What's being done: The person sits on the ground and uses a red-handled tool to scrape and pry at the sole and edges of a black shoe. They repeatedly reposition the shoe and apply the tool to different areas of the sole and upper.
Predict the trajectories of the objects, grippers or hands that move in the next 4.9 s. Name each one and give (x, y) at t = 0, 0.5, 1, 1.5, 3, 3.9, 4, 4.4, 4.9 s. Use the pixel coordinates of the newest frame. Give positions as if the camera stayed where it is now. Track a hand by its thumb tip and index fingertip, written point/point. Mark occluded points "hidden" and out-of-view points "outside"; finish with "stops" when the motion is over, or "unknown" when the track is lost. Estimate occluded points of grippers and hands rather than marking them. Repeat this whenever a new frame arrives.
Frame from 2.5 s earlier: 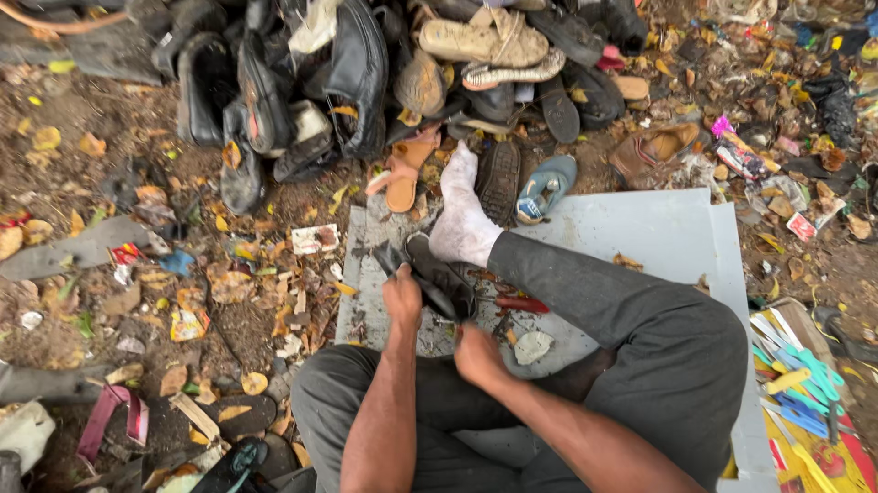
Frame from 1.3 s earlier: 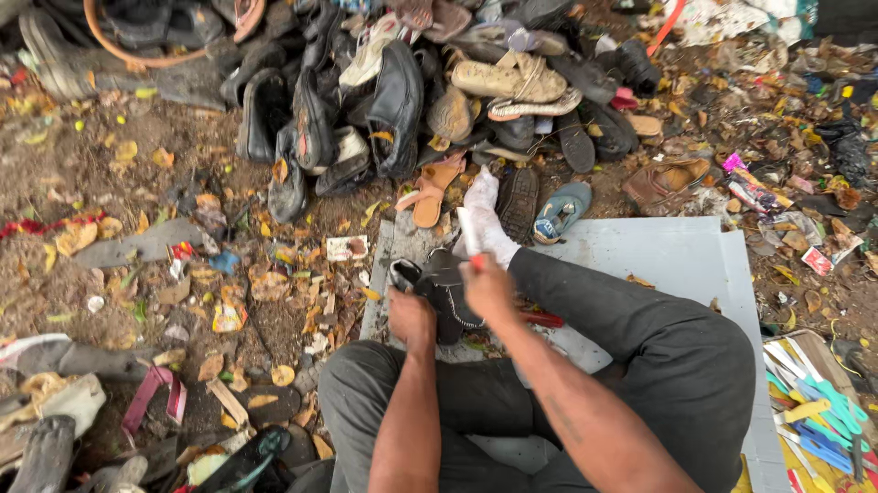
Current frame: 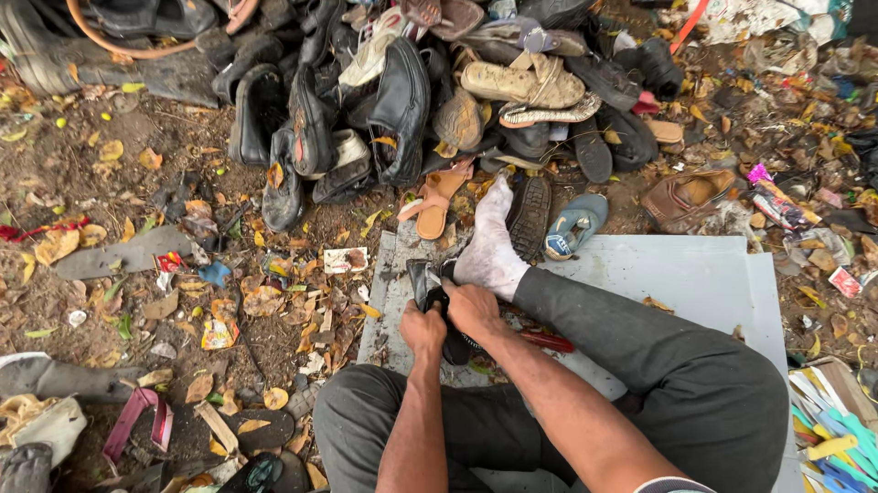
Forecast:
red-handled knife: (439, 282) (453, 301) (471, 336) (499, 369) (505, 356) (493, 387) (490, 382) (468, 389) (464, 383)
black shoe with white-stitched sole: (456, 315) (450, 317) (466, 306) (475, 320) (478, 316) (481, 308) (481, 307) (478, 308) (483, 313)
black leather shoe upper: (429, 294) (434, 298) (429, 312) (302, 407) hidden hidden hidden hidden hidden
left hand: (437, 303)/(421, 310) (439, 306)/(429, 312) (432, 316)/(421, 320) (306, 461)/(293, 420) (483, 355)/(487, 354) (486, 347)/(483, 343) (479, 343)/(482, 339) (467, 326)/(472, 325) (397, 311)/(395, 304)
right hand: (456, 298)/(446, 279) (469, 314)/(454, 292) (483, 342)/(475, 336) (526, 382)/(504, 368) (511, 369)/(506, 372) (495, 377)/(486, 385) (489, 373)/(480, 382) (476, 368)/(465, 373) (463, 362)/(456, 367)

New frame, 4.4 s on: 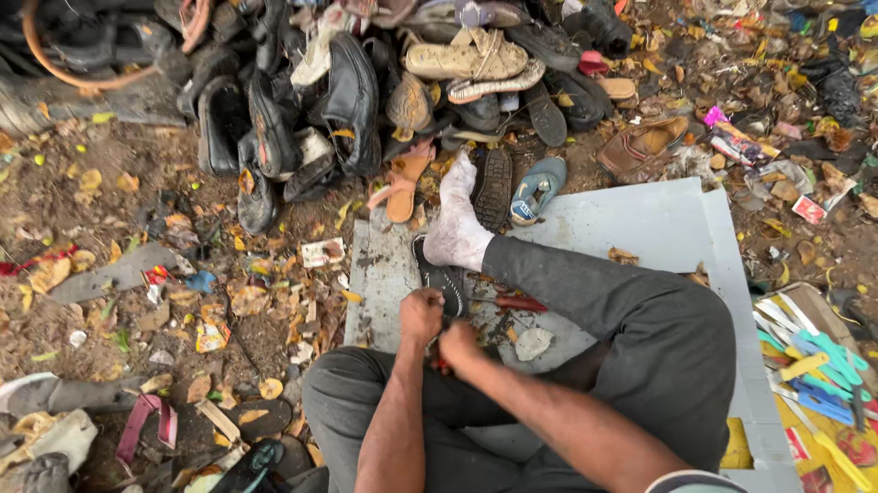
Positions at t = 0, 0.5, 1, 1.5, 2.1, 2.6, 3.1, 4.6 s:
red-handled knife: (440, 355) (435, 350) (492, 307) (493, 306) (464, 303) (480, 156) (541, 115) (466, 306)
black shoe with white-stitched sole: (442, 278) (446, 282) (433, 274) (372, 316) hidden hidden hidden hidden
dark shoe with brown treaded sole: (492, 189) (492, 189) (492, 189) (492, 189) (492, 189) (490, 190) (483, 188) (404, 275)
left hand: (433, 296)/(438, 294) (355, 287)/(352, 281) (431, 300)/(421, 305) (311, 318)/(312, 320) (323, 261)/(316, 246) (404, 250)/(398, 248) (406, 249)/(402, 249) (405, 284)/(398, 277)
right hand: (445, 334)/(436, 340) (433, 330)/(427, 336) (485, 301)/(482, 307) (487, 297)/(481, 301) (460, 299)/(455, 293) (473, 174)/(496, 164) (519, 140)/(526, 136) (469, 328)/(478, 300)

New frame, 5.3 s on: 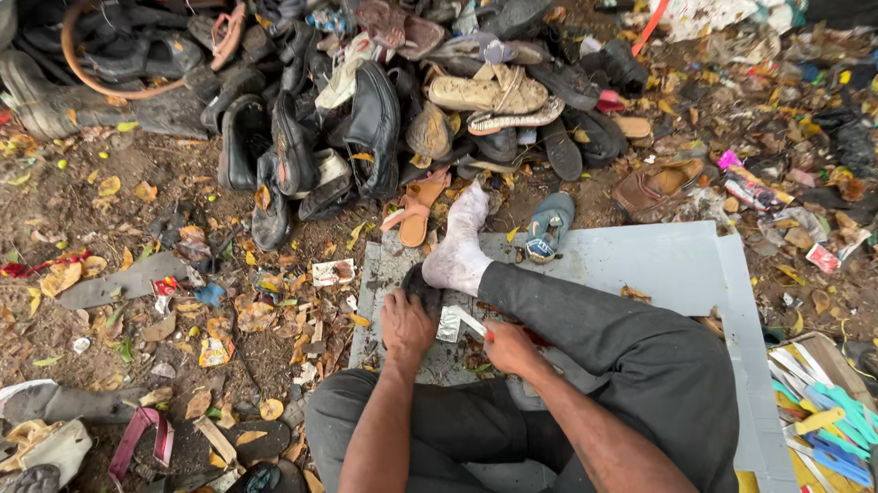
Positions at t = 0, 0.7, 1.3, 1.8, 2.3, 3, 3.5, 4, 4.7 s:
red-handled knife: (476, 326) (455, 305) (453, 310) (470, 314) (464, 312) (441, 303) (442, 310) (461, 325) (449, 340)
right hand: (487, 340)/(489, 337) (468, 316)/(464, 305) (467, 321)/(463, 311) (478, 328)/(478, 318) (475, 325)/(474, 315) (458, 317)/(454, 305) (458, 327)/(458, 320) (467, 326)/(469, 334) (449, 338)/(455, 343)

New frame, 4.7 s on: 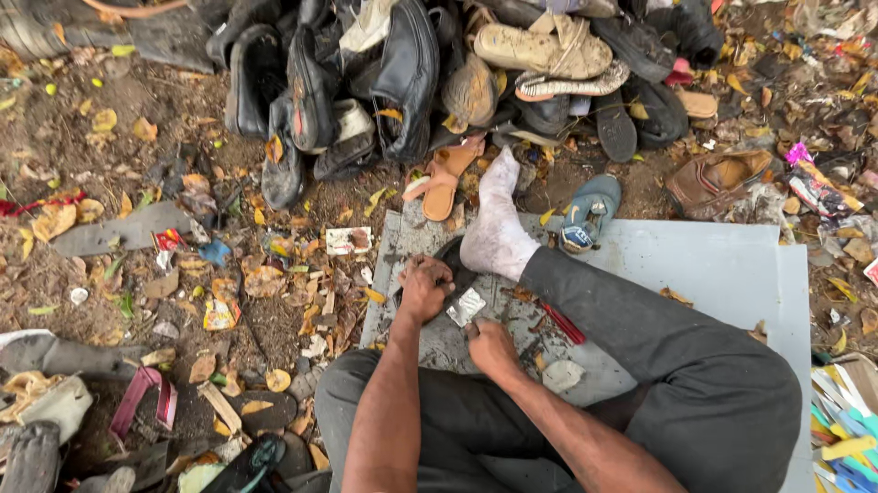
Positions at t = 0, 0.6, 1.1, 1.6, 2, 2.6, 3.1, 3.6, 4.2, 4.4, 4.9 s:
red-handled knife: (466, 323) (469, 332) (468, 358) (481, 364) (492, 361) (502, 368) (528, 338) (524, 351) (509, 342) (506, 353) (509, 331)
dark shoe with brown treaded sole: (436, 279) (444, 285) (455, 295) (465, 298) (481, 299) (483, 301) (508, 308) (509, 302) (518, 301) (522, 302) (520, 294)
left hand: (450, 289)/(447, 281) (455, 295)/(451, 287) (460, 291)/(457, 289) (476, 290)/(474, 288) (501, 298)/(498, 293) (503, 327)/(497, 314) (533, 318)/(515, 318) (533, 309)/(518, 308) (518, 277)/(520, 276) (505, 269)/(506, 270) (484, 315)/(498, 288)
right hand: (468, 321)/(473, 326) (473, 345)/(476, 346) (466, 352)/(469, 358) (484, 370)/(481, 379) (491, 374)/(490, 387) (500, 367)/(494, 377) (524, 338)/(522, 348) (521, 354)/(521, 357) (510, 348)/(510, 347) (507, 345)/(506, 339) (513, 329)/(514, 332)

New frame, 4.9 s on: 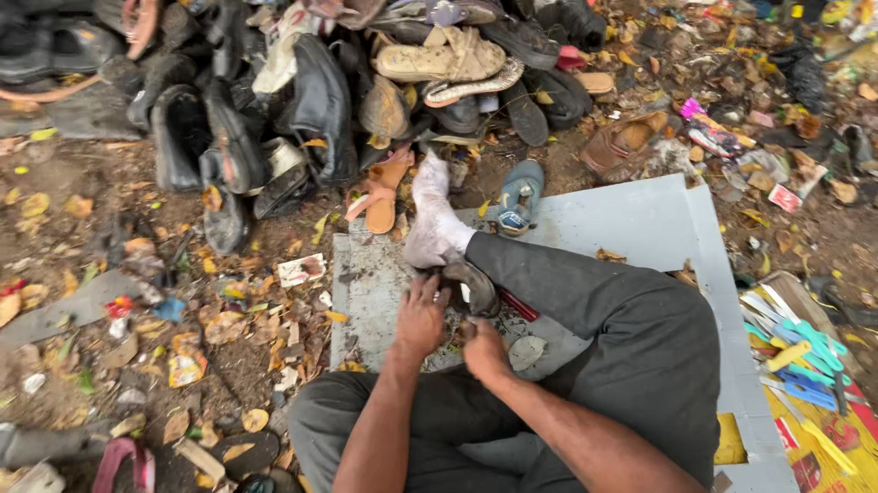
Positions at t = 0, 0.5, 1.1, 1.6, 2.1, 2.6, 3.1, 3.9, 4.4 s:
red-handled knife: (466, 326) (491, 329) (469, 302) (461, 314) (459, 303) (459, 291) (452, 315) (445, 308) (450, 330)
dark shoe with brown treaded sole: (466, 289) (442, 312) (426, 310) (407, 309) (430, 317) (435, 298) (433, 302) (432, 316) (431, 329)
left hand: (437, 315)/(445, 288) (467, 326)/(463, 313) (451, 316)/(440, 311) (438, 326)/(431, 282) (429, 289)/(416, 286) (450, 297)/(429, 290) (444, 300)/(425, 297) (435, 291)/(422, 300) (432, 302)/(420, 311)
right hand: (469, 323)/(472, 326) (486, 330)/(488, 335) (474, 309)/(478, 310) (460, 321)/(464, 320) (463, 303)/(466, 298) (459, 296)/(465, 295) (451, 316)/(455, 319) (444, 309)/(444, 309) (456, 333)/(455, 332)

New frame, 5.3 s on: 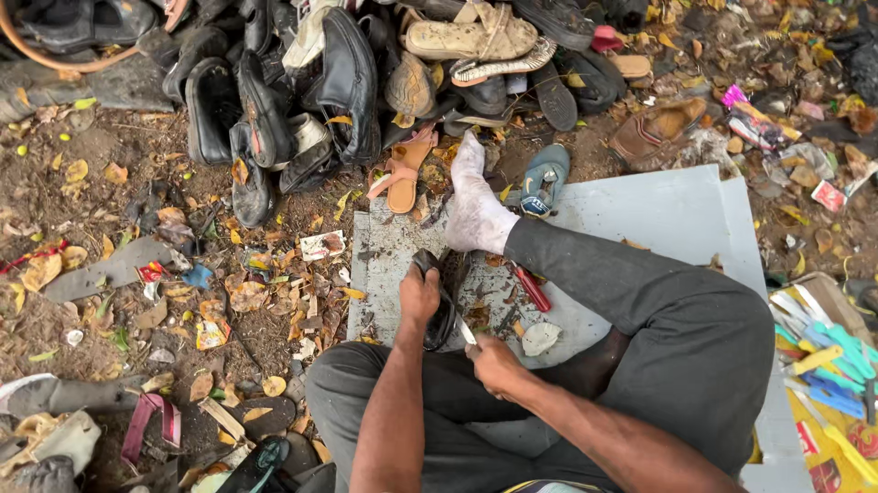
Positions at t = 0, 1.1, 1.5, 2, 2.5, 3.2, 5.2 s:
red-handled knife: (469, 338) (471, 352) (479, 366) (456, 376) (493, 358) (477, 316) (491, 312)
dark shoe with brown treaded sole: (444, 297) (453, 297) (459, 290) (497, 280) (467, 307) (465, 287) (459, 294)
left hand: (432, 267)/(424, 273) (423, 264)/(421, 268) (427, 262)/(424, 271) (440, 268)/(445, 274) (434, 273)/(422, 283) (448, 283)/(434, 283) (308, 326)/(299, 332)
right hand: (468, 342)/(472, 351) (466, 358)/(466, 365) (474, 378)/(476, 387) (451, 390)/(448, 398) (500, 370)/(503, 368) (487, 329)/(481, 314) (505, 325)/(488, 306)

